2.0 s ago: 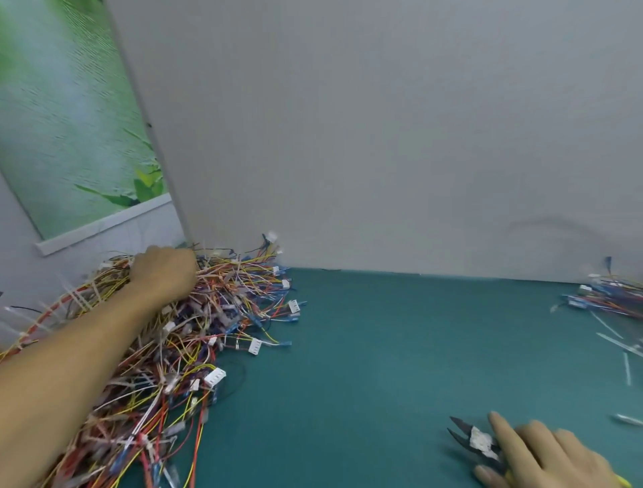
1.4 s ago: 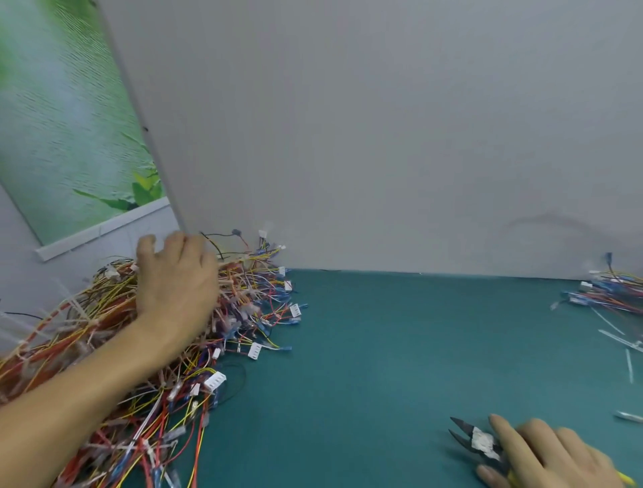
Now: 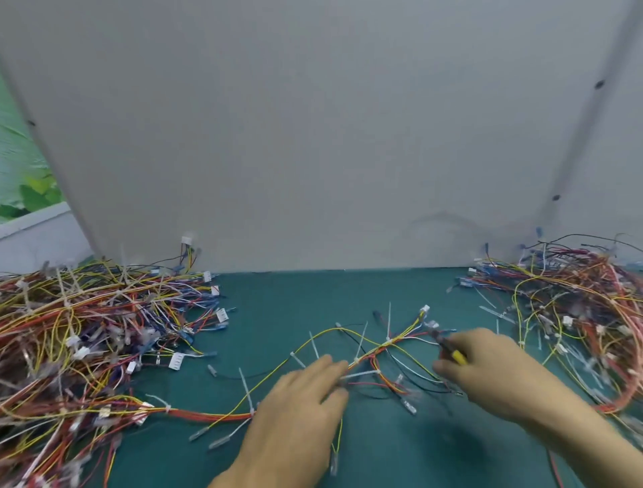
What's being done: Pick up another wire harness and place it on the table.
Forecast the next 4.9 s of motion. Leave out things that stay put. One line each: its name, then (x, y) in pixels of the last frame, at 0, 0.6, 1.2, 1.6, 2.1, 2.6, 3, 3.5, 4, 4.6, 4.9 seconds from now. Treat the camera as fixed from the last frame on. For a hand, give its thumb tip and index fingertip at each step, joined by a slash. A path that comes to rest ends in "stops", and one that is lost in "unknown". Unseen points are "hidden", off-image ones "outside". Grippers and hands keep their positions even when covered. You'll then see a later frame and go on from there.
yellow-handled cutting pliers: (451, 350) (392, 331) (468, 364) (463, 358) (469, 343) (488, 331) (478, 340) (463, 379) (477, 381) (516, 361) (457, 345)
red and yellow wire harness: (340, 380) (326, 382) (380, 405) (386, 418) (386, 411) (370, 368) (364, 383) (350, 447) (330, 446) (337, 444) (339, 446)
left hand: (337, 431)/(349, 416) (187, 422)/(206, 422) (284, 332)/(290, 326) (279, 351)/(286, 349) (272, 346)/(280, 344) (245, 334)/(250, 331) (240, 334)/(246, 331) (218, 375)/(217, 377) (183, 425)/(137, 461) (187, 425)/(160, 445) (297, 368)/(307, 362)
right hand: (432, 358)/(450, 369) (390, 341)/(384, 343) (462, 377)/(464, 382) (447, 366)/(462, 374) (454, 354)/(463, 361) (450, 340)/(477, 352) (441, 356)/(470, 366) (452, 413)/(457, 408) (450, 411)/(458, 387) (486, 368)/(488, 370) (431, 348)/(435, 339)

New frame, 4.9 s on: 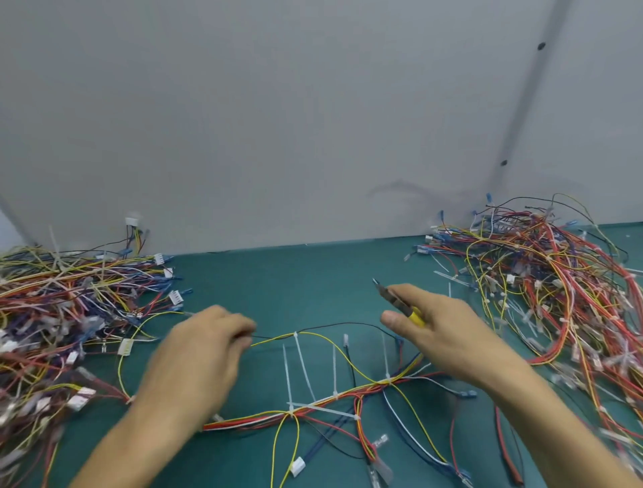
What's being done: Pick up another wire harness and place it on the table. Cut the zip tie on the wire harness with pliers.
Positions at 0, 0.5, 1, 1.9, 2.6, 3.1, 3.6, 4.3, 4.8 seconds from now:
yellow-handled cutting pliers: (404, 307) (361, 304) (320, 308) (364, 325) (328, 304) (340, 327) (334, 331) (335, 332) (334, 336)
left hand: (248, 343)/(259, 336) (307, 322)/(316, 318) (308, 327)/(321, 334) (309, 324)/(310, 322) (300, 309)/(301, 320) (296, 311)/(297, 315) stops
right hand: (378, 312)/(384, 303) (356, 317)/(355, 300) (307, 313)/(322, 311) (367, 339)/(379, 331) (312, 317)/(336, 301) (324, 333)/(350, 325) (321, 343)/(354, 336) (324, 347)/(355, 339) (326, 353)/(347, 336)

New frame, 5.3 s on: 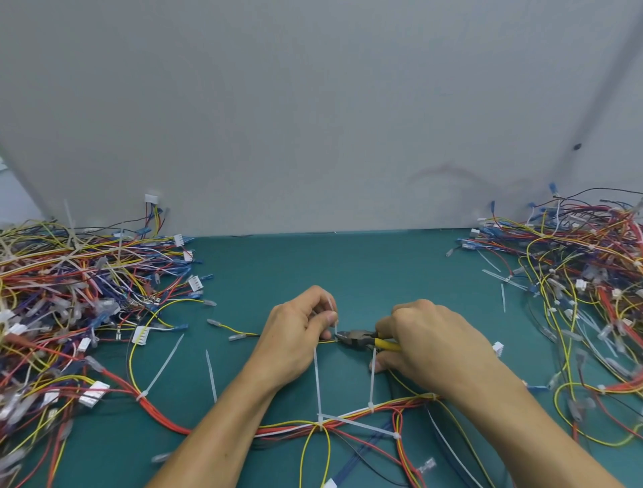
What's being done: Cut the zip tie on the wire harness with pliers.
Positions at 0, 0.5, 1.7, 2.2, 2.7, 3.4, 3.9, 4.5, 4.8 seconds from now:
yellow-handled cutting pliers: (371, 341) (409, 296) (431, 297) (470, 396) (464, 409) (462, 406) (461, 408) (460, 410) (461, 390)
red and yellow wire harness: (320, 424) (320, 425) (317, 428) (335, 437) (343, 443) (348, 456) (352, 461) (350, 482) (350, 482)
white zip tie tails: hidden (310, 295) hidden hidden hidden hidden hidden (392, 350) (347, 311)
left hand: (330, 312)/(334, 317) (312, 297)/(309, 301) (396, 423)/(399, 402) (413, 368)/(412, 363) (422, 386)/(419, 384) (419, 383)/(422, 396) (418, 375)/(417, 390) (397, 350)/(402, 370) (347, 324)/(357, 320)
right hand: (360, 356)/(384, 336) (394, 312)/(423, 312) (412, 312)/(436, 307) (492, 408)/(466, 386) (487, 411)/(458, 386) (482, 405)/(454, 378) (476, 404)/(461, 389) (466, 403)/(460, 388) (473, 397)/(461, 371)

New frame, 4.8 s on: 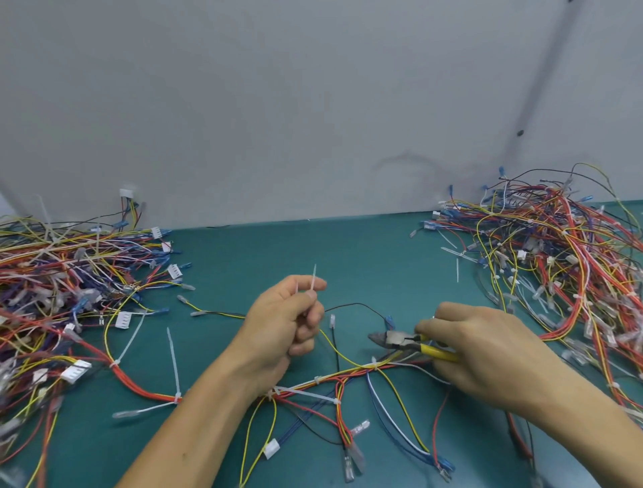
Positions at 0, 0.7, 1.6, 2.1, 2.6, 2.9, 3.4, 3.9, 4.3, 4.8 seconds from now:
yellow-handled cutting pliers: (412, 345) (372, 370) (361, 374) (352, 378) (352, 379) (350, 379) (359, 363) (374, 393) (385, 400) (381, 396)
red and yellow wire harness: (279, 393) (270, 397) (270, 399) (270, 401) (266, 401) (266, 400) (266, 400) (278, 396) stops
white zip tie tails: (312, 284) (291, 359) (288, 349) (287, 352) (296, 335) (292, 320) (241, 333) (299, 374) (298, 364) (315, 368)
left hand: (313, 296)/(321, 291) (320, 407)/(321, 372) (314, 359)/(313, 368) (312, 360)/(312, 368) (310, 334)/(313, 353) (298, 310)/(305, 322) (250, 331)/(258, 325) (314, 397)/(310, 389) (335, 380)/(332, 384) (347, 376)/(341, 387)
right hand: (420, 349)/(413, 330) (389, 373)/(393, 365) (387, 370)/(384, 365) (380, 370)/(378, 375) (367, 371)/(372, 372) (378, 381)/(379, 379) (380, 361)/(377, 352) (408, 386)/(404, 382) (408, 393)/(403, 386) (402, 399)/(402, 389)

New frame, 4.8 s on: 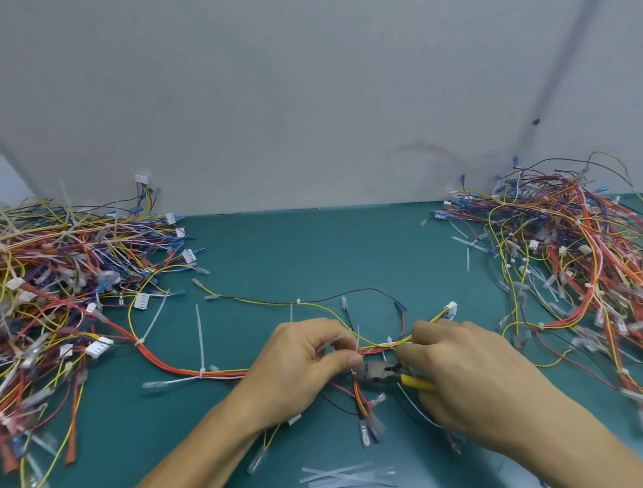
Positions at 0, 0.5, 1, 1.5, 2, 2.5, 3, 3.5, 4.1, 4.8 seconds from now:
yellow-handled cutting pliers: (393, 376) (393, 380) (391, 378) (372, 370) (378, 357) (365, 361) (360, 364) (360, 369) (362, 364) (392, 350)
red and yellow wire harness: (296, 370) (295, 369) (299, 366) (299, 366) (316, 372) (318, 373) (318, 373) (318, 378) (322, 377) (374, 366)
white zip tie tails: (330, 348) (333, 342) (332, 317) (264, 299) (300, 326) (301, 326) (300, 327) (298, 323) (283, 295) (242, 287)
left hand: (360, 356)/(355, 366) (357, 350)/(351, 359) (352, 327)/(342, 338) (289, 322)/(271, 320) (324, 345)/(314, 353) (324, 348)/(312, 352) (323, 347)/(313, 353) (324, 336)/(313, 347) (291, 297)/(281, 310) (265, 313)/(267, 303)
right hand: (413, 379)/(413, 370) (429, 408)/(422, 389) (437, 410)/(432, 395) (391, 377)/(389, 360) (403, 349)/(396, 339) (391, 359)/(395, 348) (389, 360)/(394, 350) (387, 362)/(394, 355) (389, 353)/(387, 350) (414, 351)/(403, 345)

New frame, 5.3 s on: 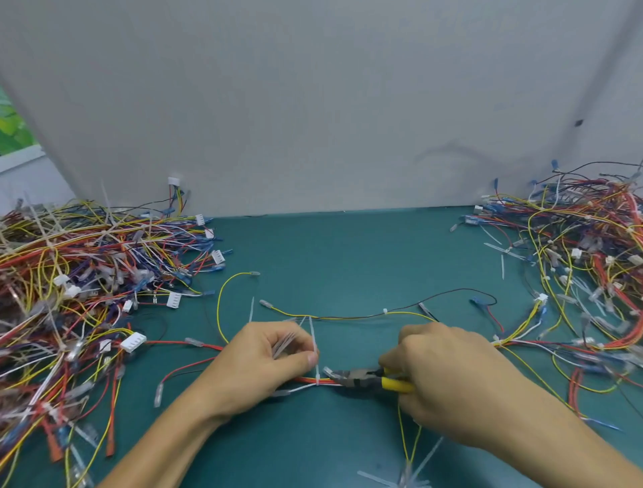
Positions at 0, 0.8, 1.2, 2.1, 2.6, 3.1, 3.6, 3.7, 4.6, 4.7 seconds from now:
yellow-handled cutting pliers: (374, 380) (354, 376) (354, 381) (353, 361) (277, 346) (274, 352) (270, 356) stops
white zip tie tails: (287, 340) (286, 338) (286, 340) (194, 292) (214, 312) stops
left hand: (320, 357)/(317, 360) (321, 352)/(316, 360) (321, 353)/(316, 362) (238, 312)/(233, 303) (253, 323)/(253, 331) (256, 325)/(250, 333) (253, 324)/(238, 334) stops
right hand: (396, 376)/(403, 375) (383, 366)/(383, 366) (384, 368)/(380, 370) (371, 357)/(380, 356) (296, 342)/(309, 345) (293, 345)/(307, 349) (298, 348)/(301, 353) (299, 353)/(300, 355) (302, 355)/(298, 365) (300, 355)/(298, 365)

